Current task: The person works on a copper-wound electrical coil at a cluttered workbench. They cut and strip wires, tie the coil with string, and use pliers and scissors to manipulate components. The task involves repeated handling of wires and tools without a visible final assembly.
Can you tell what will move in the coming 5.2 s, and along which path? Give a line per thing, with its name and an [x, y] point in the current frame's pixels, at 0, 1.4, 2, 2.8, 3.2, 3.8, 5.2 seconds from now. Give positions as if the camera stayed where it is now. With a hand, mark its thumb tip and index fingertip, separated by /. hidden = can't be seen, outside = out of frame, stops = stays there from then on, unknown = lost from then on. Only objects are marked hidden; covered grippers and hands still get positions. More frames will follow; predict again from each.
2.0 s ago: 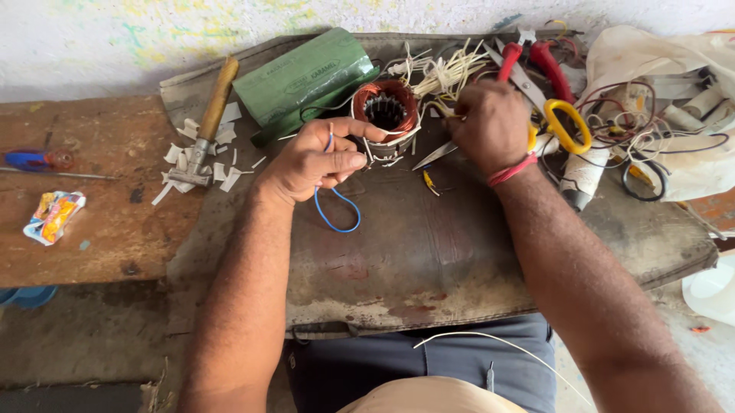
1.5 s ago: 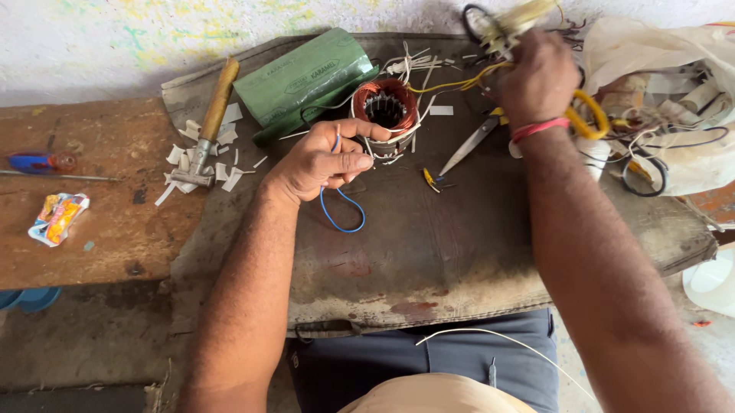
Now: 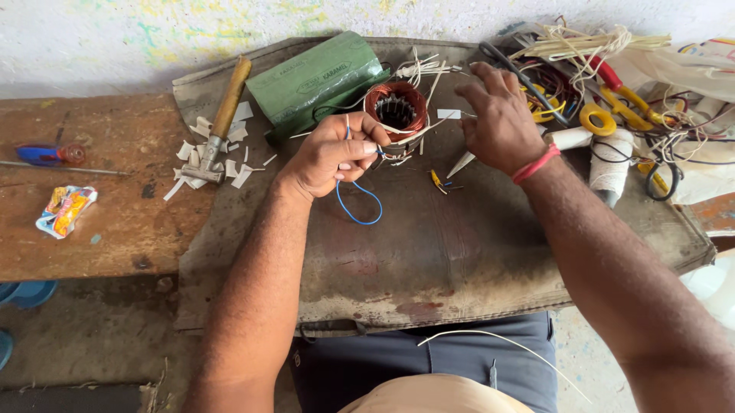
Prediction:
blue wire: [348, 192] [413, 141] [428, 163] [379, 194] [397, 179] [400, 184] [403, 189]
left hand: [368, 149]/[376, 144] [427, 142]/[431, 116] [438, 153]/[453, 101] [397, 128]/[397, 132] [440, 130]/[439, 121] [431, 131]/[441, 111] [454, 140]/[445, 132]
right hand: [464, 120]/[458, 92] [448, 152]/[458, 147] [454, 142]/[453, 136] [517, 122]/[520, 97] [516, 131]/[513, 112] [458, 162]/[467, 161] [465, 128]/[468, 127]

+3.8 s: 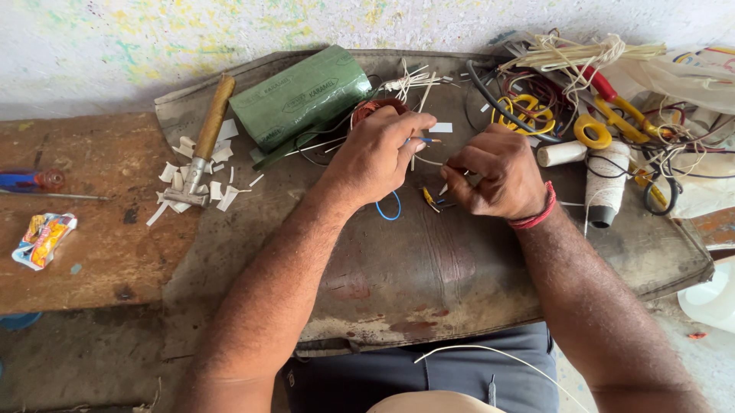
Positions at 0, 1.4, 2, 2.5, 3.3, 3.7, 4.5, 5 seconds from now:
left hand: [420, 143]/[429, 123] [443, 152]/[434, 144] [437, 155]/[431, 150] [434, 149]/[431, 142] [428, 144]/[428, 137] [431, 141]/[427, 139] [428, 146]/[429, 141] [426, 145]/[427, 140]
right hand: [448, 174]/[457, 173] [455, 140]/[458, 139] [454, 144]/[459, 144] [444, 139]/[453, 135] [450, 151]/[453, 146] [445, 152]/[446, 150] [452, 146]/[457, 148] [450, 141]/[454, 144]

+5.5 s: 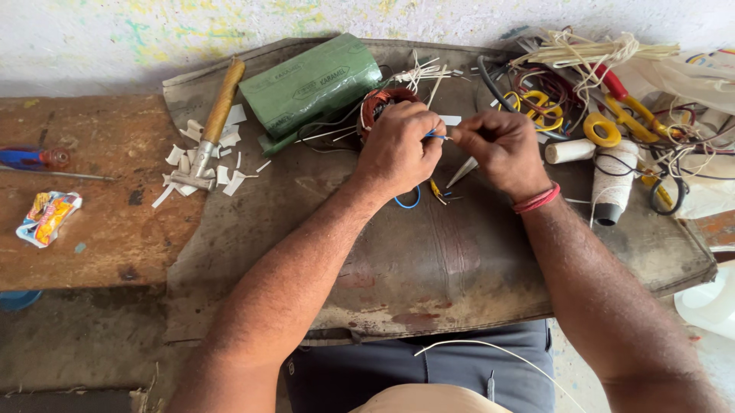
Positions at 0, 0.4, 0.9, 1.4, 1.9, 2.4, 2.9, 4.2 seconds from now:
right hand: [459, 140]/[461, 139] [458, 138]/[460, 139] [452, 149]/[456, 151] [457, 153]/[458, 153] [464, 135]/[466, 137] [460, 136]/[463, 137] [453, 147]/[457, 150] [464, 138]/[476, 130]

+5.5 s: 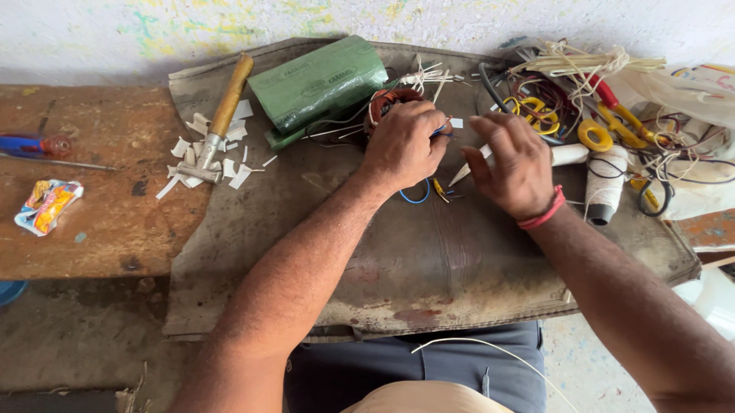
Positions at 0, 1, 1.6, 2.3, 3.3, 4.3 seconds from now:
right hand: [464, 148]/[475, 122] [455, 139]/[462, 135] [458, 146]/[460, 129] [462, 144]/[459, 131] [452, 133]/[457, 143] [452, 136]/[459, 137]

